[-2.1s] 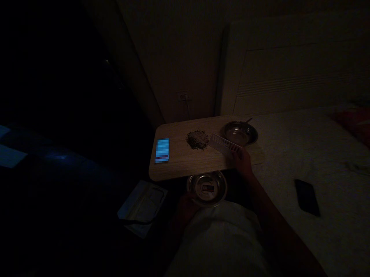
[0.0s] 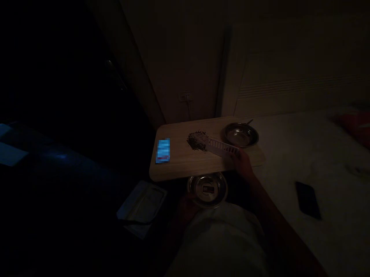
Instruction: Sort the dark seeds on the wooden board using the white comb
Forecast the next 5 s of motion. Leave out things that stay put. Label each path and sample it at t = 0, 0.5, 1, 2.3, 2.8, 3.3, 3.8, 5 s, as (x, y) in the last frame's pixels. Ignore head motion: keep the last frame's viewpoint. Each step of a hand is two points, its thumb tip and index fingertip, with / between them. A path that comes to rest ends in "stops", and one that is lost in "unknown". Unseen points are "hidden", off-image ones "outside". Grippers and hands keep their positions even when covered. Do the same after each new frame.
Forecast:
white comb: (223, 149) (223, 151) (224, 152) (224, 152) (224, 153) (223, 154) (223, 154) (218, 162)
right hand: (230, 152)/(229, 148) (230, 153)/(230, 150) (233, 156)/(232, 153) (232, 156)/(230, 153) (232, 157)/(231, 155) (232, 158)/(230, 156) (232, 158)/(231, 156) (228, 164)/(226, 162)

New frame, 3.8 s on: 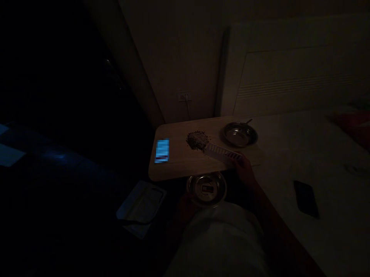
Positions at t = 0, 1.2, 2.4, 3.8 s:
white comb: (222, 154) (217, 162) (218, 145) (216, 144)
right hand: (231, 158)/(230, 155) (226, 163)/(225, 162) (227, 148)/(226, 146) (226, 143)/(225, 143)

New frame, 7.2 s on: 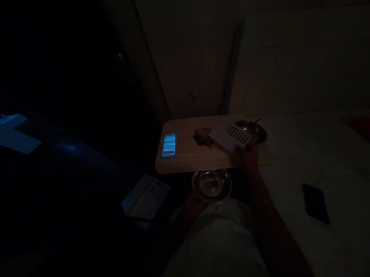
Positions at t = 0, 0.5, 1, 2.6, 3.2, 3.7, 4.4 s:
white comb: (230, 138) (231, 138) (228, 141) (224, 140) stops
right hand: (237, 146)/(239, 141) (238, 147)/(240, 142) (237, 150)/(238, 144) (234, 144)/(234, 139) stops

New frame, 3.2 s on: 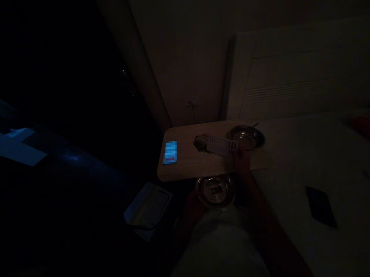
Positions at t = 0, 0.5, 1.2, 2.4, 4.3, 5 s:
white comb: (221, 145) (220, 147) (222, 148) (219, 149) (218, 163) (228, 148)
right hand: (232, 149)/(232, 144) (229, 149)/(229, 145) (231, 149)/(231, 145) (229, 151)/(229, 147) (228, 159)/(227, 157) (239, 151)/(239, 147)

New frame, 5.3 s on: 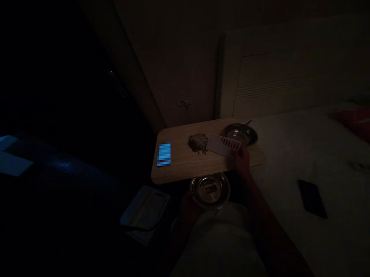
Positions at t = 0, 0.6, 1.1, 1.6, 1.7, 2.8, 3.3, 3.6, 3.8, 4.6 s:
white comb: (224, 146) (222, 144) (221, 145) (215, 146) (212, 147) (213, 148) (211, 149) (209, 149) (208, 150) (200, 152)
right hand: (233, 149)/(233, 145) (230, 148)/(231, 144) (229, 149)/(229, 145) (224, 149)/(224, 145) (222, 150)/(221, 147) (222, 150)/(222, 146) (221, 150)/(220, 147) (219, 150)/(218, 147) (219, 151)/(218, 147) (211, 151)/(210, 150)

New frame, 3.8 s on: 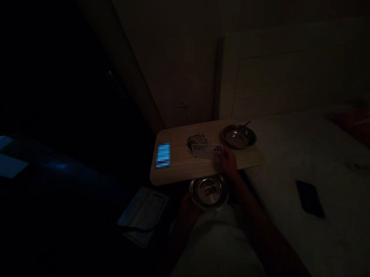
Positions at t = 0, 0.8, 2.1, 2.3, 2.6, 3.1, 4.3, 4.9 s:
white comb: (207, 152) (199, 153) (203, 165) (208, 162) (214, 151) (215, 151) (211, 151) (207, 154)
right hand: (218, 152)/(216, 148) (210, 153)/(209, 151) (213, 161)/(213, 161) (219, 159)/(219, 158) (223, 154)/(223, 150) (224, 154)/(224, 150) (221, 154)/(221, 151) (217, 156)/(216, 154)

